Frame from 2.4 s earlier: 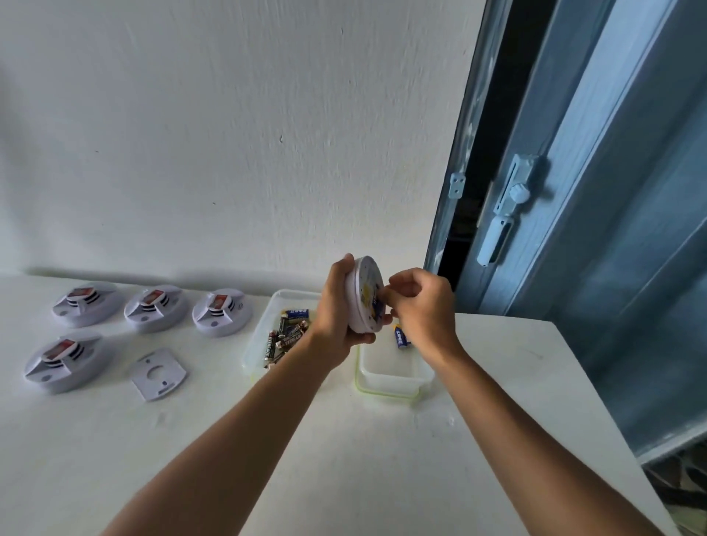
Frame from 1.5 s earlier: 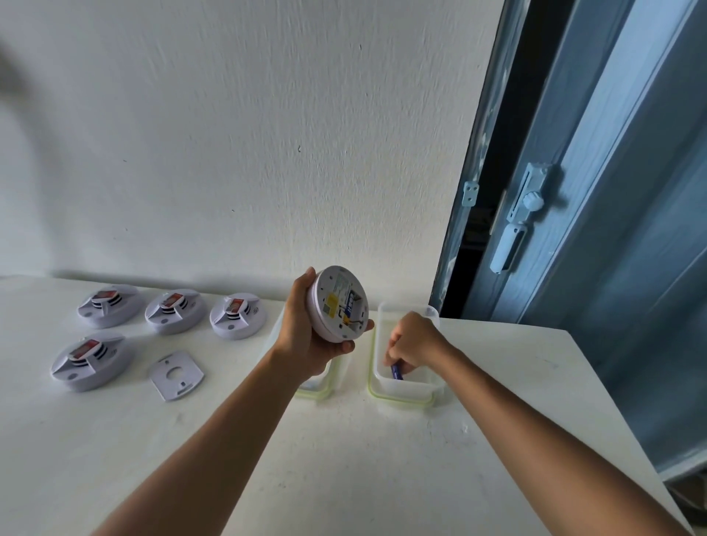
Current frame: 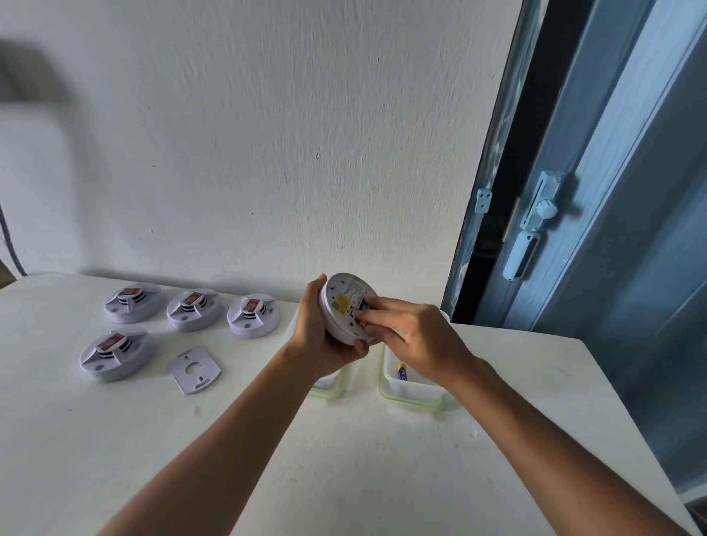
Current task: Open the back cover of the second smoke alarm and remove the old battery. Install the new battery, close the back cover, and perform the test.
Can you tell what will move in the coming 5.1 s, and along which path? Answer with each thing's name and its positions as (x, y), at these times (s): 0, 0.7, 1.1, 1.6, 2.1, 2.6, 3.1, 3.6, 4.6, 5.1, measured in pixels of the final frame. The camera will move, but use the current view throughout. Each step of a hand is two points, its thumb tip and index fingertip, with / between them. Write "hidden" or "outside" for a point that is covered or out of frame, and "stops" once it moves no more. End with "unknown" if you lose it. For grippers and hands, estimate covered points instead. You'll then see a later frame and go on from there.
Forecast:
white round smoke alarm: (348, 308) (354, 307) (344, 301) (351, 296) (344, 306) (349, 302) (352, 302) (338, 307) (173, 336) (86, 393)
white back cover plate: (194, 370) (194, 370) (194, 370) (194, 370) (194, 370) (194, 370) (194, 370) (194, 370) (194, 370) (163, 366)
blue and yellow battery: (402, 372) (402, 372) (402, 372) (405, 378) (374, 291) (361, 303) (355, 312) (341, 319) (183, 343) (103, 394)
blue and yellow battery: (361, 308) (370, 313) (363, 311) (367, 307) (360, 316) (368, 307) (360, 323) (341, 333) (193, 351) (107, 397)
left hand: (333, 280)/(374, 299) (334, 275)/(380, 297) (326, 271)/(367, 289) (336, 263)/(374, 285) (327, 276)/(366, 300) (331, 273)/(372, 296) (351, 259)/(393, 299) (346, 261)/(378, 310) (154, 298)/(215, 321) (54, 360)/(144, 373)
right hand: (369, 324)/(357, 308) (372, 285)/(378, 294) (372, 308)/(369, 306) (404, 369)/(406, 364) (377, 296)/(387, 290) (350, 319)/(368, 290) (366, 310)/(353, 281) (350, 331)/(338, 289) (243, 307)/(239, 307) (185, 379)/(194, 365)

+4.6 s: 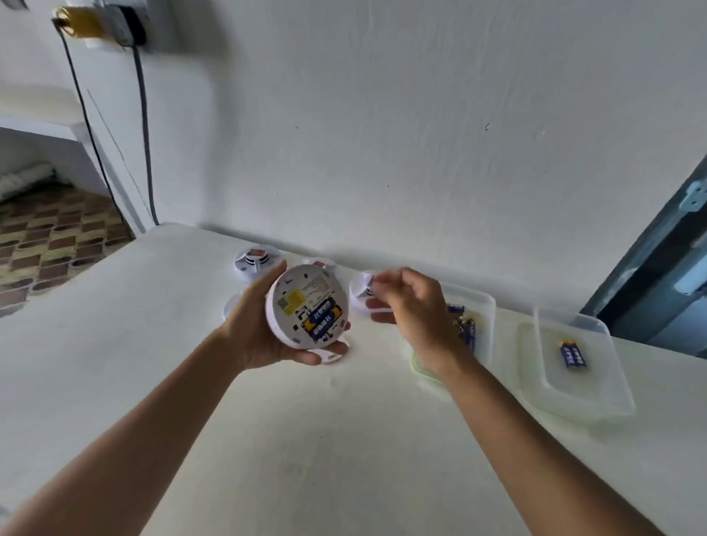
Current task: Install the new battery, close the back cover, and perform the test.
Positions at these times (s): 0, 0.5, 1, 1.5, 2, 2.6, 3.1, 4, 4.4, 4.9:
white round smoke alarm: (307, 306) (223, 347) (230, 350) (226, 349) (230, 354) (237, 341) (276, 340) (280, 342) stops
white back cover plate: (331, 354) (280, 331) (220, 334) (213, 341) (208, 347) hidden hidden hidden hidden hidden
blue and yellow battery: (318, 315) (237, 351) hidden hidden hidden hidden hidden hidden hidden hidden
blue and yellow battery: (325, 324) (241, 354) (240, 366) hidden hidden hidden hidden hidden hidden hidden
left hand: (294, 267)/(344, 297) (202, 314)/(266, 335) (216, 314)/(260, 336) (216, 310)/(255, 333) (221, 316)/(258, 339) (230, 291)/(259, 329) (254, 343)/(263, 322) (249, 340)/(262, 325) stops
right hand: (375, 286)/(371, 286) (294, 345)/(301, 333) (231, 356)/(235, 324) (217, 359)/(229, 322) (196, 346)/(231, 327) (249, 320)/(241, 326) (269, 365)/(293, 319) (265, 371)/(297, 322) stops

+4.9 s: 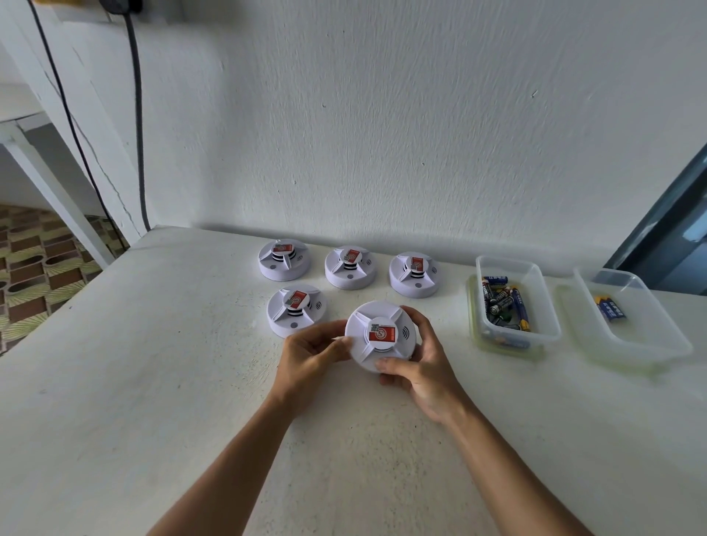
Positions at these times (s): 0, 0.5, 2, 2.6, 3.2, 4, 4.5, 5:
right hand: (374, 369)/(389, 312) (375, 369)/(389, 312) (378, 368)/(389, 313) (376, 369)/(389, 312) (377, 370)/(389, 312) (439, 311)/(392, 308) stops

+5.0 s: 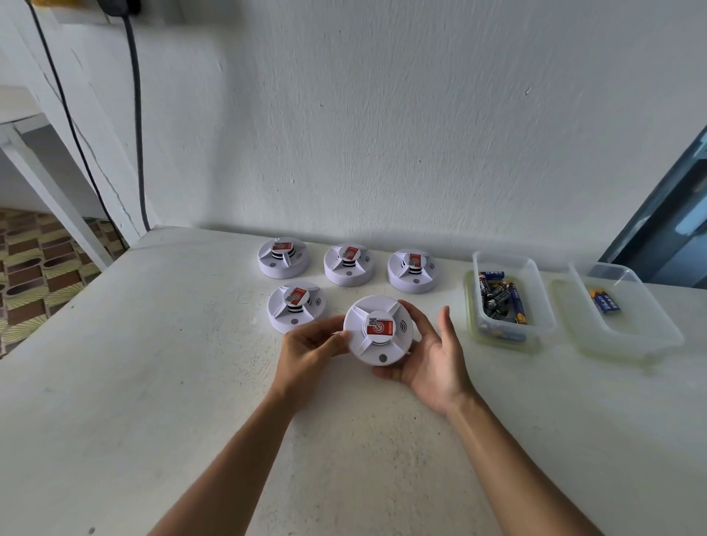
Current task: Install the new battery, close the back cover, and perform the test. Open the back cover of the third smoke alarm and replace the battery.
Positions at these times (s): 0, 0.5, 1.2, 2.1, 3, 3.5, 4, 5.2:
white round smoke alarm: (379, 330) (379, 330) (379, 330) (378, 331) (384, 329) (384, 313) (373, 316) (450, 311)
white round smoke alarm: (296, 306) (296, 306) (296, 306) (296, 306) (296, 306) (296, 306) (298, 306) (229, 298)
left hand: (347, 333)/(354, 318) (349, 332)/(354, 317) (350, 332)/(353, 318) (349, 333)/(353, 318) (351, 330)/(351, 321) (356, 317)/(361, 309) (309, 290)/(313, 274) (232, 272)/(270, 275)
right hand: (440, 307)/(391, 303) (437, 306)/(391, 303) (431, 307)/(391, 302) (424, 310)/(389, 304) (417, 309)/(391, 309) (354, 342)/(401, 284) (357, 340)/(388, 299) (240, 317)/(252, 278)

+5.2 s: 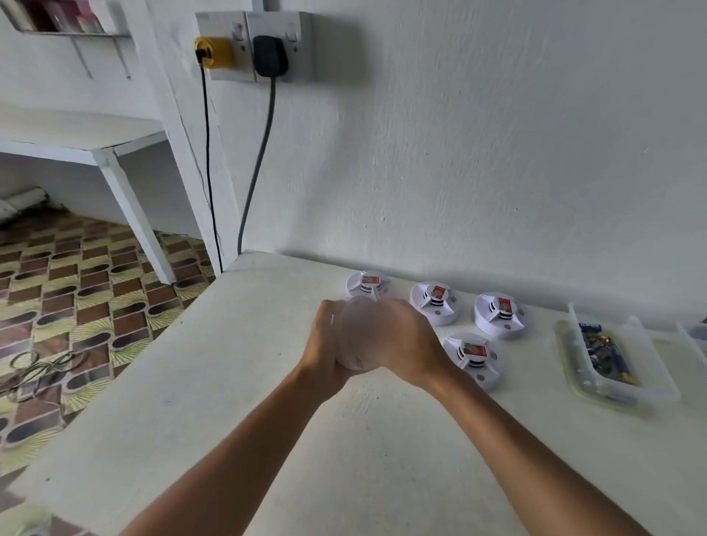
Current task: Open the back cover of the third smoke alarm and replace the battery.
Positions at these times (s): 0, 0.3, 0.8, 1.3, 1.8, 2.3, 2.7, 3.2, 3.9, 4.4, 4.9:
white round smoke alarm: (356, 334) (331, 318) (375, 298) (690, 311) outside outside outside outside outside outside (641, 306)
white back cover plate: hidden (390, 324) (375, 350) stops
black and silver battery: hidden (342, 333) (380, 316) (638, 329) outside (696, 365) hidden hidden (683, 358) stops
black and silver battery: hidden (338, 323) (377, 306) (642, 318) (667, 318) (690, 317) (706, 317) outside outside (691, 360) (696, 360)
left hand: (346, 306)/(387, 314) (313, 295)/(341, 294) (351, 278)/(382, 276) (623, 283)/(678, 297) outside outside outside outside (688, 280)/(680, 285) (662, 288)/(674, 292) (599, 280)/(615, 283)
right hand: (354, 352)/(364, 314) (382, 326)/(393, 319) (405, 317)/(407, 308) (659, 326)/(661, 323) outside outside outside outside outside outside/(697, 341) (651, 339)/(624, 339)

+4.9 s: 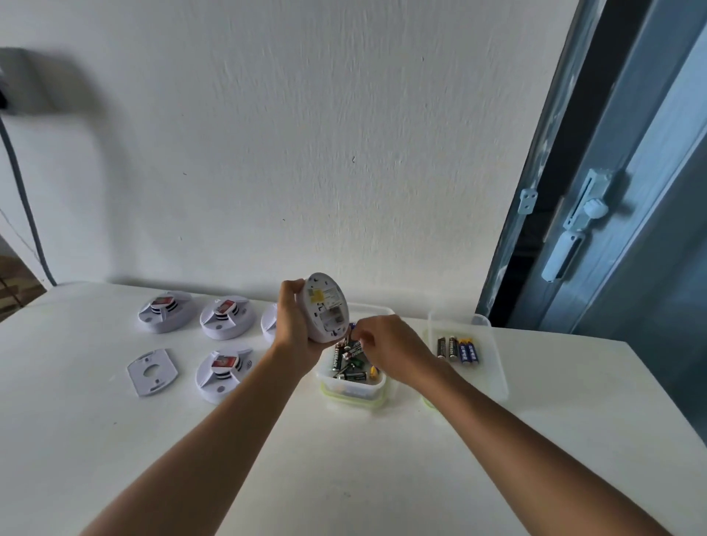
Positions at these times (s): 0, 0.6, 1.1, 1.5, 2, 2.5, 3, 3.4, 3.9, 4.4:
white round smoke alarm: (324, 307) (299, 308) (308, 301) (302, 294) (298, 300) (292, 305) (298, 303) (303, 304) (294, 297) (292, 291)
black and silver battery: (351, 335) (335, 324) (324, 306) (310, 310) (309, 315) (302, 320) (305, 319) (302, 318) (297, 317) (292, 313)
black and silver battery: hidden hidden hidden hidden (341, 364) (326, 325) (303, 309) (306, 308) (295, 306) (293, 301)
left hand: (309, 285)/(331, 287) (284, 286)/(306, 286) (286, 279)/(318, 279) (283, 274)/(312, 274) (279, 279)/(303, 277) (272, 285)/(298, 283) (280, 280)/(311, 285) (283, 281)/(312, 284) (275, 268)/(314, 276) (271, 263)/(312, 273)
right hand: (370, 336)/(354, 338) (339, 315)/(341, 307) (332, 295)/(337, 297) (318, 318)/(318, 311) (355, 370)/(341, 371) (322, 316)/(318, 313) (303, 318)/(300, 304) (290, 315)/(324, 284) (299, 302)/(304, 272) (291, 313)/(298, 266)

